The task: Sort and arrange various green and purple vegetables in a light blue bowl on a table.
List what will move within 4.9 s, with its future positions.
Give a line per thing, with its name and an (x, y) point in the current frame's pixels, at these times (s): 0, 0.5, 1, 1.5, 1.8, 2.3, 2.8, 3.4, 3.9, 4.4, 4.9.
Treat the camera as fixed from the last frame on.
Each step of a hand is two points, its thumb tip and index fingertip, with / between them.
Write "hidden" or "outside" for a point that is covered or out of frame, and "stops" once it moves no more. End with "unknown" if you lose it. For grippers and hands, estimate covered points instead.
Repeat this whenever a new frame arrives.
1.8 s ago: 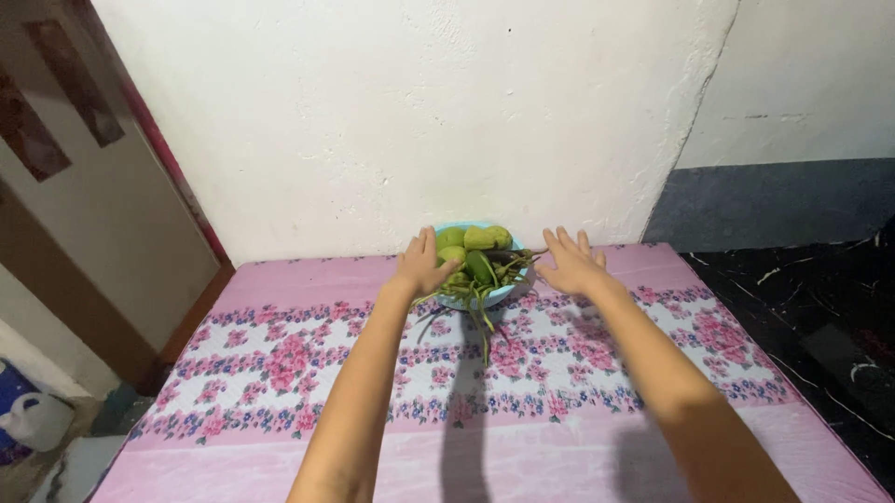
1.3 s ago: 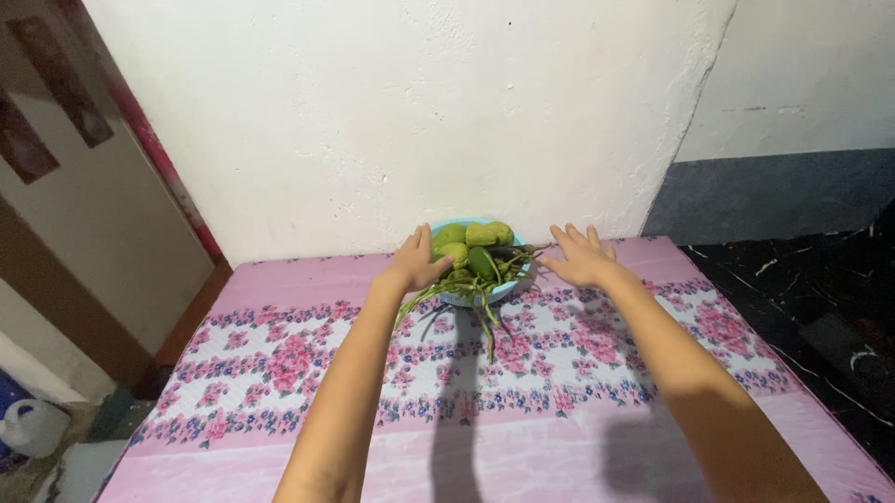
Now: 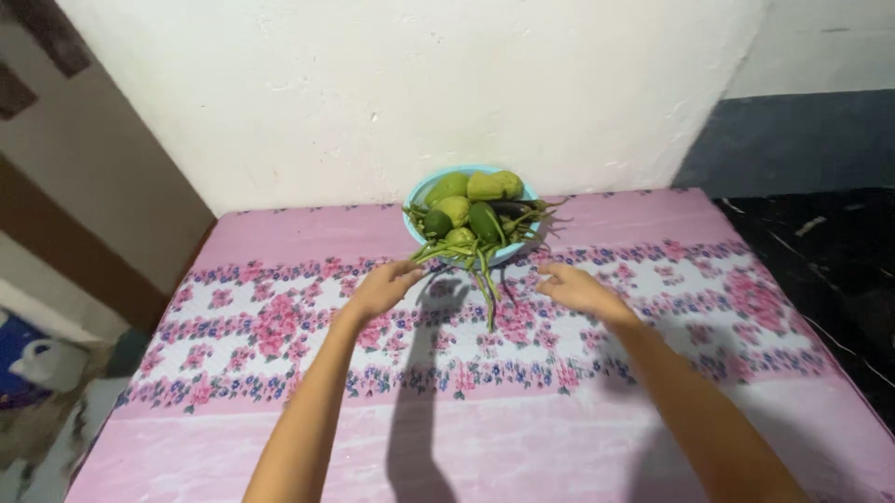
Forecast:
cut green papaya piece: (484, 186) (484, 186) (484, 186) (484, 186) (484, 193) (478, 199) (438, 219) (392, 311) (394, 349) (395, 357) (396, 366)
left hand: (419, 275)/(418, 271) (421, 242)/(419, 242) (421, 232)/(419, 231) (462, 206)/(459, 192) (484, 215)/(489, 184) (471, 211)/(475, 190) (429, 239)/(439, 211) (398, 333)/(404, 307) (395, 378)/(404, 352) (413, 366)/(407, 346) (409, 301)/(404, 288)
right hand: (537, 292)/(538, 269) (521, 255)/(516, 258) (512, 258)/(518, 252) (524, 260)/(532, 253) (522, 261)/(532, 249) (522, 266)/(535, 247) (517, 268)/(519, 247) (495, 277)/(485, 269) (494, 288)/(482, 285) (491, 301)/(483, 299) (473, 291)/(463, 295)

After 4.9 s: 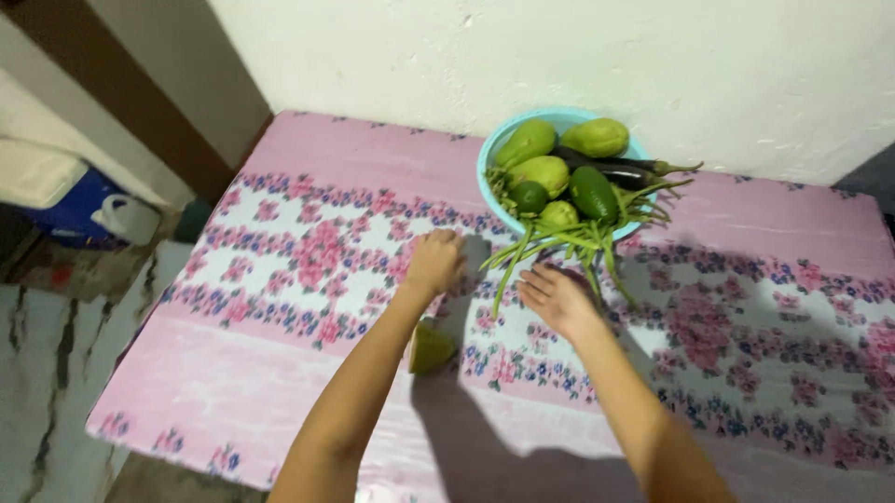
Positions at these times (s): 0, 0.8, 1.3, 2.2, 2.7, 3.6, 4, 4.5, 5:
light blue plastic bowl: (566, 179) (566, 204) (565, 239) (575, 240) stops
large light green chayote: (541, 175) (541, 175) (573, 235) (574, 241) (565, 153) (553, 149) (553, 152) (555, 150) (547, 152)
dark green avocado: (527, 197) (527, 197) (527, 197) (578, 268) (611, 214) (629, 178) (639, 172) stops
long dark green avocado: (593, 194) (593, 194) (593, 194) (593, 194) (593, 194) (593, 194) (610, 240) (578, 198) (571, 197)
left hand: (463, 263)/(461, 245) (490, 212)/(497, 191) (551, 265)/(566, 223) (536, 276)/(582, 228) (546, 211)/(541, 145) (537, 199)/(520, 144) (529, 208)/(518, 154) (521, 218)/(521, 169) (511, 249)/(526, 236)
right hand: (546, 270)/(532, 269) (601, 284)/(591, 286) (628, 334)/(614, 336) (574, 303)/(561, 265) (616, 249)/(598, 220) (638, 193)/(643, 160) (608, 266)/(603, 222) (583, 221)/(577, 178) (592, 216)/(582, 183)

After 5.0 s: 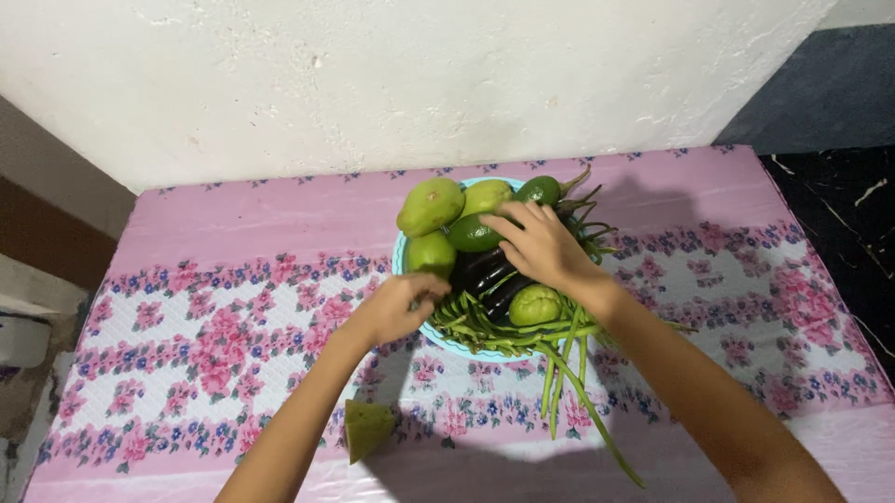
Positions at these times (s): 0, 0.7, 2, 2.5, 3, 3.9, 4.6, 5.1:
long dark green avocado: (478, 232) (475, 259) stops
bunch of long green beans: (524, 337) (507, 342) (483, 326) (491, 310) (502, 325) (464, 297) (467, 301) (473, 300)
left hand: (432, 302)/(444, 283) (431, 328)/(441, 316) (480, 368)/(449, 290) (477, 327)/(472, 289) (492, 328)/(485, 294) (489, 302)/(482, 293) (497, 292)/(493, 284) (498, 290)/(492, 273)
right hand: (505, 247)/(483, 217) (473, 325)/(471, 300) (484, 252)/(465, 282) (498, 232)/(480, 261) (541, 275)/(536, 269) (528, 348)/(519, 330) (538, 262)/(530, 265) (527, 256)/(521, 253)

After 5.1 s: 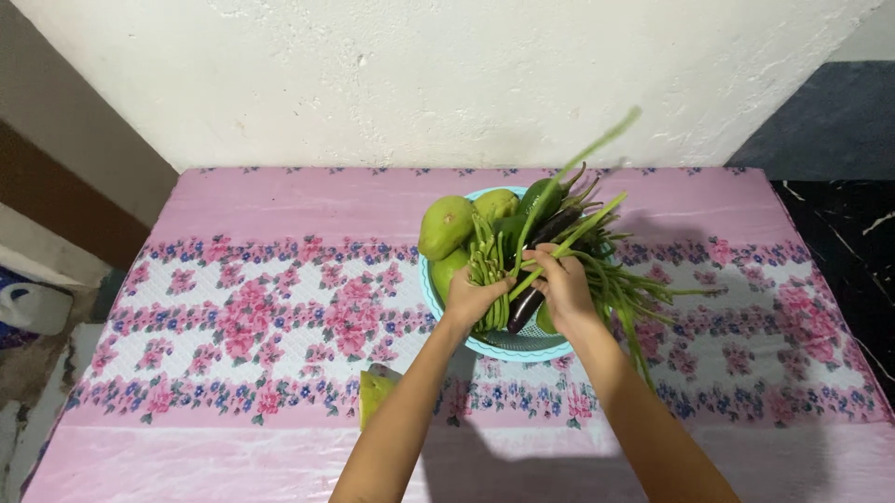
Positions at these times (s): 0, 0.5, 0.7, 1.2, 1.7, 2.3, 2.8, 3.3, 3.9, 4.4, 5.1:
bunch of long green beans: (496, 275) (502, 278) (502, 277) (501, 279) (504, 282) (502, 285) (501, 288) (500, 287) (505, 293) stops
left hand: (511, 281)/(507, 266) (506, 286)/(504, 269) (511, 298)/(508, 279) (508, 293)/(507, 276) (505, 294)/(504, 277) (506, 304)/(507, 276) (497, 299)/(498, 274) (494, 306)/(494, 280) (489, 297)/(489, 275) (490, 299)/(488, 282) (500, 307)/(494, 291)
right hand: (540, 251)/(535, 249) (504, 285)/(507, 280) (507, 284)/(508, 283) (501, 279)/(500, 265) (514, 274)/(513, 266) (502, 270)/(497, 263) (503, 276)/(500, 267) (488, 272)/(486, 272) (508, 285)/(507, 273) (488, 292)/(483, 274) (499, 286)/(501, 272)

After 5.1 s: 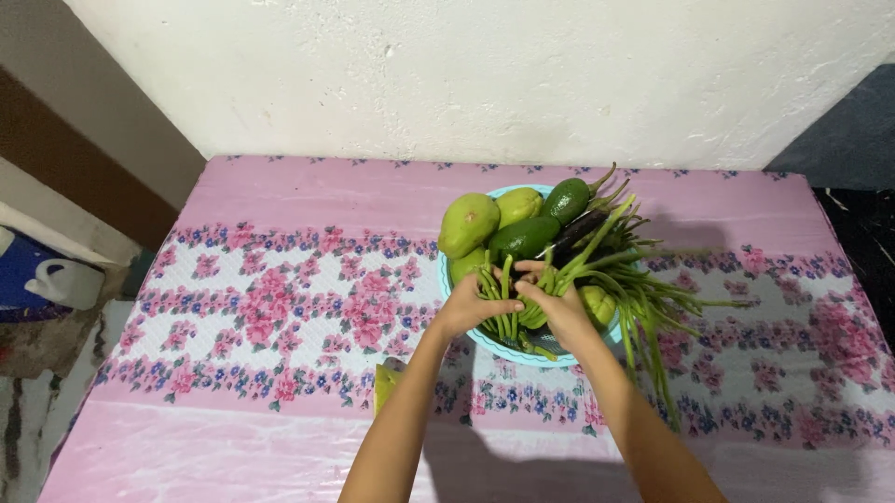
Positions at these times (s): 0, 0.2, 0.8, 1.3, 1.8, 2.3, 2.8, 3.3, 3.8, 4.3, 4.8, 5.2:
left hand: (520, 306)/(515, 289) (519, 304)/(512, 282) (516, 308)/(505, 290) (518, 315)/(506, 299) (522, 316)/(517, 288) (520, 313)/(500, 294) (510, 321)/(490, 308) (525, 320)/(505, 299) (518, 324)/(497, 303) (503, 315)/(503, 299) (500, 308)/(501, 294) (503, 308)/(490, 294)
right hand: (521, 285)/(523, 270) (511, 288)/(508, 275) (525, 283)/(525, 279) (523, 294)/(519, 281) (505, 297)/(510, 282) (522, 292)/(523, 283) (513, 293)/(517, 287) (499, 295)/(509, 282) (515, 297)/(518, 291) (524, 295)/(527, 291) (518, 300)/(516, 286) (505, 310)/(507, 299)

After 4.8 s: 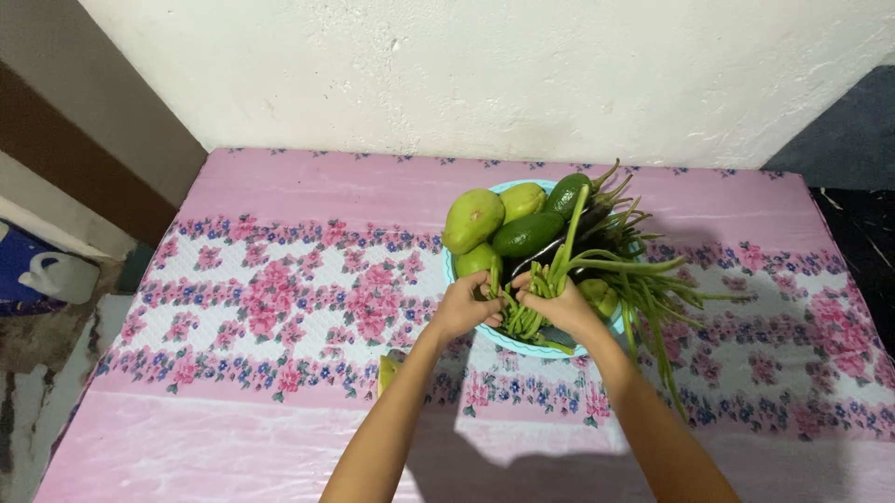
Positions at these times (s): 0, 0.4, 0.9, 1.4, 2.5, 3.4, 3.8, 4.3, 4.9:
bunch of long green beans: (540, 291) (535, 290) (551, 296) (552, 297) (552, 296) (551, 297) (550, 296) (554, 298) (567, 291)
left hand: (504, 302)/(504, 289) (506, 302)/(494, 289) (498, 295)/(495, 288) (495, 295)/(495, 287) (514, 301)/(512, 299) (520, 320)/(508, 301) (519, 313)/(505, 300) (513, 292)/(503, 297) (520, 303)/(518, 314)
right hand: (521, 295)/(519, 281) (508, 304)/(510, 294) (538, 289)/(543, 285) (538, 290)/(541, 287) (538, 290)/(542, 282) (539, 291)/(542, 285) (534, 291)/(538, 285) (541, 287)/(543, 282) (549, 279)/(552, 272)

